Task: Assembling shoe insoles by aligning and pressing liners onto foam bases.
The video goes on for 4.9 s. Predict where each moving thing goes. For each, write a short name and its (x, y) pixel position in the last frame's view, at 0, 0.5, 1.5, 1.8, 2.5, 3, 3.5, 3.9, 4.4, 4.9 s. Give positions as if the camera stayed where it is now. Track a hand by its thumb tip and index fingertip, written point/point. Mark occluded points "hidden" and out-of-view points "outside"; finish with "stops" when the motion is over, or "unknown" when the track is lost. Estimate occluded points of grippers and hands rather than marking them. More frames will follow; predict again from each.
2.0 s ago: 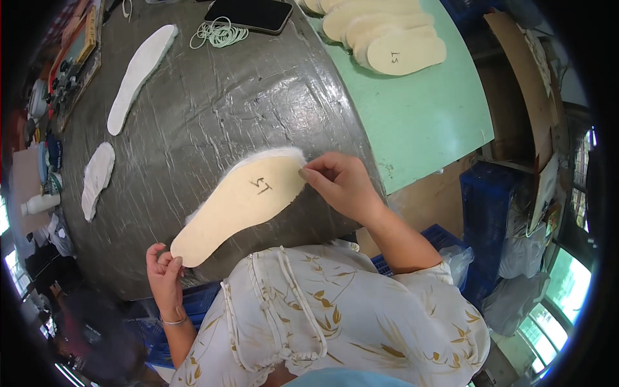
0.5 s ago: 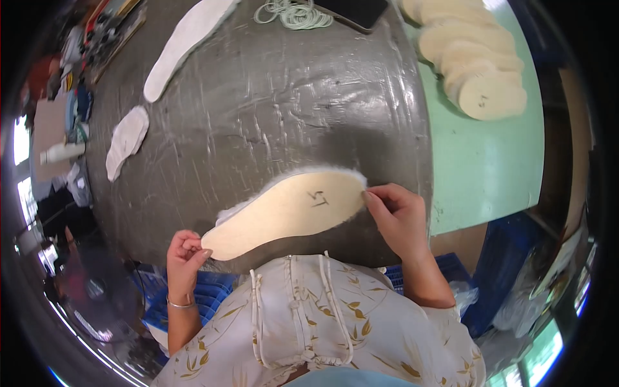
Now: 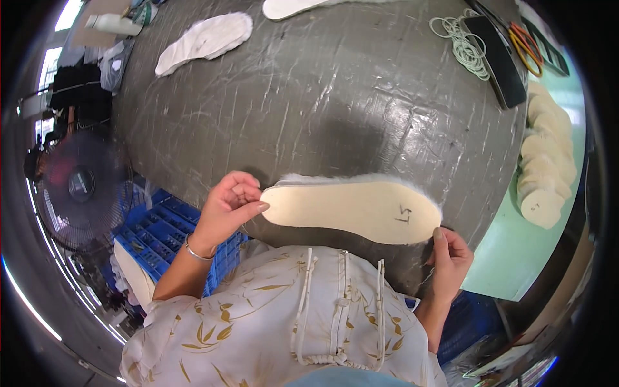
beige foam insole with white fur liner: (350, 209) (355, 206) (362, 187) (364, 181) (366, 176) (364, 177) (381, 190) (380, 204) (368, 241) (366, 252)
left hand: (261, 208)/(256, 185) (272, 199)/(267, 182) (282, 171)/(277, 164) (283, 164)/(279, 157) (291, 161)/(289, 152) (285, 160)/(275, 142) (347, 194)/(347, 149) (379, 223)/(410, 161) (367, 247)/(416, 182) (364, 244)/(411, 196)
right hand: (438, 232)/(435, 231) (442, 229)/(438, 228) (446, 211)/(443, 214) (445, 203)/(444, 210) (451, 199)/(451, 207) (445, 204)/(444, 210) (438, 208)/(435, 207) (438, 218)/(435, 215) (452, 256)/(454, 249) (436, 273)/(466, 252)

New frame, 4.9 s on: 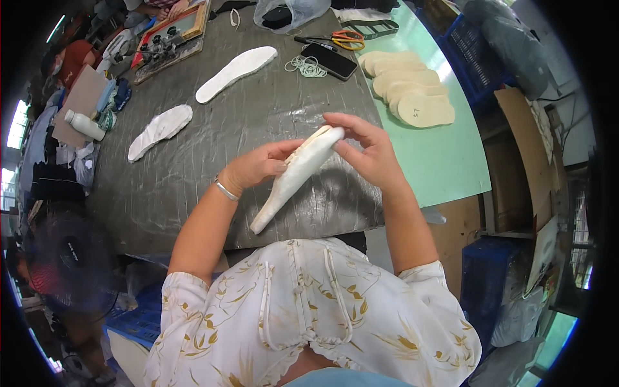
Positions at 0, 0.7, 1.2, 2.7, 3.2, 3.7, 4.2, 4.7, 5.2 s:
beige foam insole with white fur liner: (297, 174) (282, 161) (237, 153) (260, 151) (266, 149) (258, 141) (263, 141) (269, 181) (288, 179)
left hand: (293, 169)/(310, 145) (276, 171)/(290, 152) (186, 149)/(199, 127) (188, 138)/(202, 120) (259, 132)/(272, 129) (264, 127)/(265, 126) (279, 143)/(272, 127) (273, 189)/(284, 157) (257, 195)/(288, 164)
right hand: (336, 146)/(328, 116) (311, 161)/(312, 150) (278, 184)/(279, 146) (320, 175)/(313, 162) (321, 176)/(311, 178) (310, 180)/(302, 163) (308, 173)/(315, 136) (296, 163)/(287, 140) (318, 174)/(307, 157)

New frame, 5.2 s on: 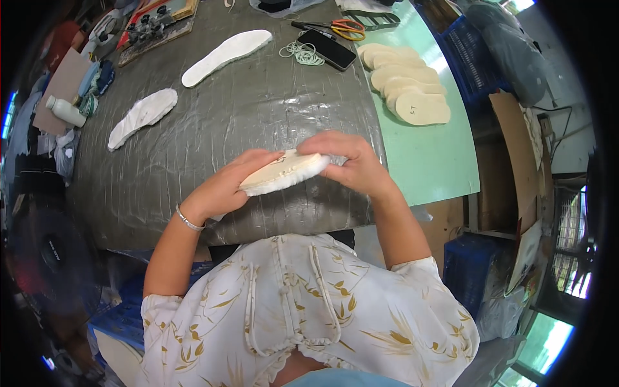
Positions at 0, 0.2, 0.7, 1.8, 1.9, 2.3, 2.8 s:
beige foam insole with white fur liner: (280, 174) (282, 174) (267, 167) (238, 123) (240, 117) (238, 120) (316, 129)
left hand: (246, 190)/(280, 156) (244, 187)/(284, 154) (266, 177)/(274, 159) (194, 111)/(218, 95) (198, 111)/(226, 93) (243, 103)/(242, 108) (236, 120)/(240, 105)
right hand: (313, 171)/(303, 152) (315, 173)/(304, 157) (298, 126)/(292, 125) (277, 164)/(269, 153) (289, 153)/(273, 148) (296, 152)/(303, 128) (373, 149)/(367, 138)

